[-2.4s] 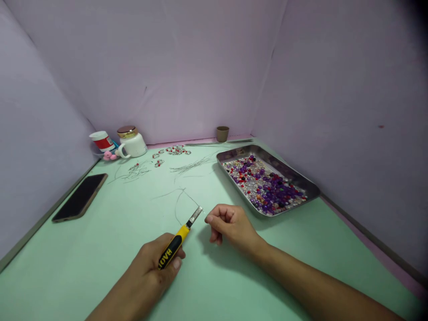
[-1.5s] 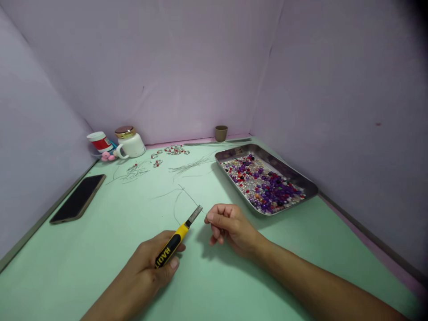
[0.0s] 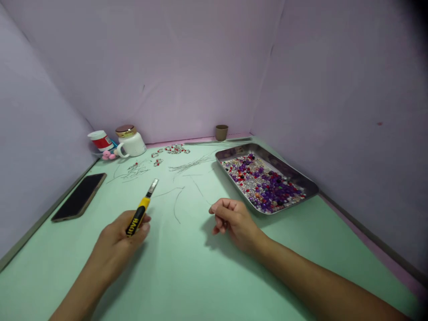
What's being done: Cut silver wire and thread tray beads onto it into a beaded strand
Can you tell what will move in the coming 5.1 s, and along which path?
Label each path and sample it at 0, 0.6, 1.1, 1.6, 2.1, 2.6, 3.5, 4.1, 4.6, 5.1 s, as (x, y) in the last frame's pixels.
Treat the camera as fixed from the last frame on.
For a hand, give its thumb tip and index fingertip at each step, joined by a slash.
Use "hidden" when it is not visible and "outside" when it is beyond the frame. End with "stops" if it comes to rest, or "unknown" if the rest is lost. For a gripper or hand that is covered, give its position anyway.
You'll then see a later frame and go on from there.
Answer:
yellow and black pliers: (142, 210) (114, 216) (106, 226) (106, 226) (106, 226) (106, 226) (106, 226) (116, 217) (152, 213) (181, 231)
short silver wire: (201, 193) (194, 209) (187, 244) (186, 248) (165, 219) (180, 230) (199, 212) (205, 202) stops
left hand: (150, 223)/(148, 222) (121, 220)/(113, 224) (184, 224)/(187, 236) (188, 224)/(182, 247) (151, 204)/(155, 222) (172, 213)/(174, 232) (176, 203)/(179, 209) (117, 225)/(113, 223) (146, 233)/(163, 212) (169, 262)/(196, 229)
right hand: (210, 209)/(213, 215) (203, 220)/(207, 227) (190, 248)/(198, 258) (190, 253)/(199, 261) (194, 242)/(204, 250) (193, 233)/(192, 241) (203, 221)/(204, 220) (205, 206)/(208, 212) (210, 201)/(212, 208) (209, 202)/(209, 208)

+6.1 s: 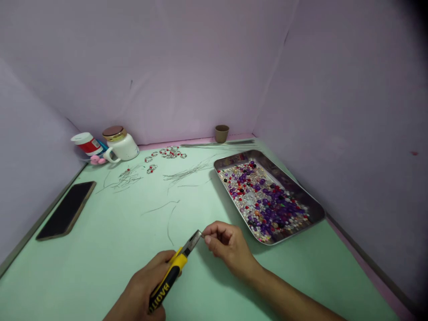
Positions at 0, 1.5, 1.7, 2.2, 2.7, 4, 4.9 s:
yellow and black pliers: (173, 269) (133, 237) (125, 236) (115, 252) stops
short silver wire: (203, 236) (206, 224) (206, 225) (204, 234) (205, 236) (208, 236) (211, 236)
long curved silver wire: (169, 221) (169, 221) (169, 221) (169, 221) (182, 209) (196, 259) (199, 291)
left hand: (156, 310)/(176, 294) (141, 251)/(137, 244) (132, 242)/(126, 243) (151, 239)/(151, 241) (181, 213)/(181, 218) (204, 244)/(203, 244) (210, 253)/(208, 250)
right hand: (204, 238)/(204, 239) (205, 225)/(209, 229) (206, 227)/(210, 231) (204, 237)/(209, 241) (203, 239)/(208, 242) (210, 235)/(213, 240) (217, 241)/(215, 243)

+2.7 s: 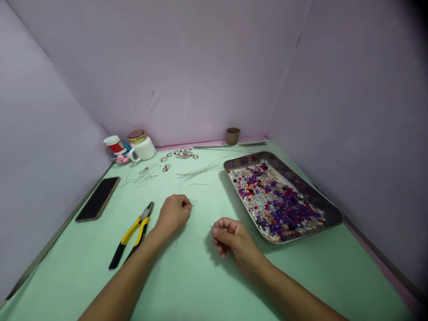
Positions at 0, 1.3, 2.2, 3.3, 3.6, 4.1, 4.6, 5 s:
long curved silver wire: (193, 204) (203, 248) (205, 274) (207, 276) (207, 270) (205, 272) (210, 244) (209, 247)
left hand: (191, 207)/(191, 212) (212, 234)/(210, 235) (216, 241)/(215, 239) (216, 241)/(212, 242) (215, 236)/(209, 235) (215, 237)/(210, 236) (211, 233)/(211, 235) (212, 234)/(214, 235)
right hand: (210, 228)/(215, 233) (217, 227)/(220, 231) (223, 231)/(221, 232) (221, 234)/(220, 238) (224, 233)/(217, 235) (215, 239)/(213, 239) (218, 242)/(213, 244) (212, 244)/(212, 246)

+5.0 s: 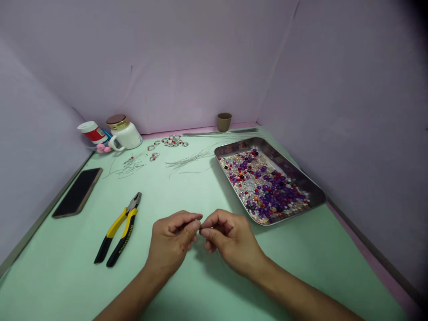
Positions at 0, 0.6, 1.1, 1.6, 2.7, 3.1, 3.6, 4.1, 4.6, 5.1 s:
long curved silver wire: (199, 235) (200, 228) (199, 237) (193, 252) (201, 235) (208, 256) (202, 251) (189, 254) (201, 257) (194, 253)
left hand: (202, 222)/(204, 222) (201, 223)/(196, 212) (202, 223)/(200, 221) (201, 225)/(198, 226) (201, 223)/(202, 227) (202, 226)/(203, 234) (200, 224)/(198, 228) (197, 233)/(194, 240) (200, 228)/(196, 238) (198, 228)/(196, 236)
right hand: (202, 232)/(202, 233) (200, 231)/(207, 229) (201, 232)/(205, 234) (202, 234)/(205, 236) (195, 234)/(203, 231) (197, 243)/(204, 237) (197, 239)/(206, 237) (205, 230)/(204, 227) (202, 232)/(203, 233) (200, 228)/(199, 226)

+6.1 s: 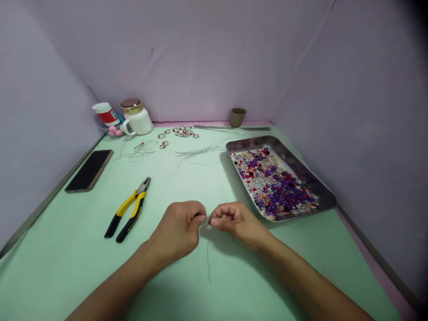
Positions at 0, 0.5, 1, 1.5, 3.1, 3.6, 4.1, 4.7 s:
yellow and black pliers: (130, 208) (130, 208) (130, 208) (130, 208) hidden (174, 224) (173, 221) (167, 222)
long curved silver wire: (208, 250) (203, 240) (213, 209) (212, 209) (213, 169) (207, 177) (201, 181) (200, 181)
left hand: (202, 216)/(203, 227) (202, 214)/(207, 221) (208, 215)/(211, 222) (171, 199)/(170, 190) unknown
right hand: (208, 223)/(212, 225) (208, 219)/(212, 222) (216, 203)/(220, 210) (223, 197)/(225, 202) (231, 165)/(231, 170) (222, 179)/(221, 178) (217, 185)/(214, 183) (216, 184)/(213, 184)

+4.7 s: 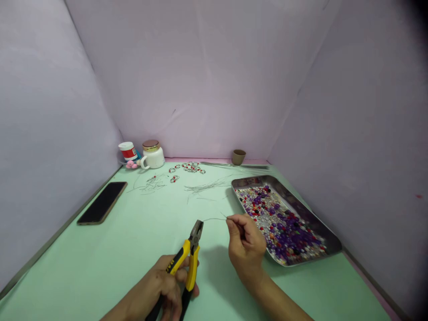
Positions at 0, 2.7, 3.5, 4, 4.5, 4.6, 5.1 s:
yellow and black pliers: (184, 261) (182, 266) (177, 266) (184, 267) (171, 249) (167, 247) (186, 270)
long curved silver wire: (215, 218) (221, 224) (218, 227) (218, 229) (219, 224) (220, 222) (222, 220)
left hand: (175, 296)/(193, 270) (180, 298)/(187, 285) (176, 296)/(187, 277) (182, 301)/(196, 270) (170, 291)/(184, 239) (164, 288)/(182, 237) (175, 296)/(197, 262)
right hand: (230, 223)/(227, 222) (232, 226)/(230, 236) (225, 230)/(225, 238) (224, 233)/(225, 240) (230, 225)/(230, 233) (232, 223)/(231, 230) (235, 221)/(233, 228)

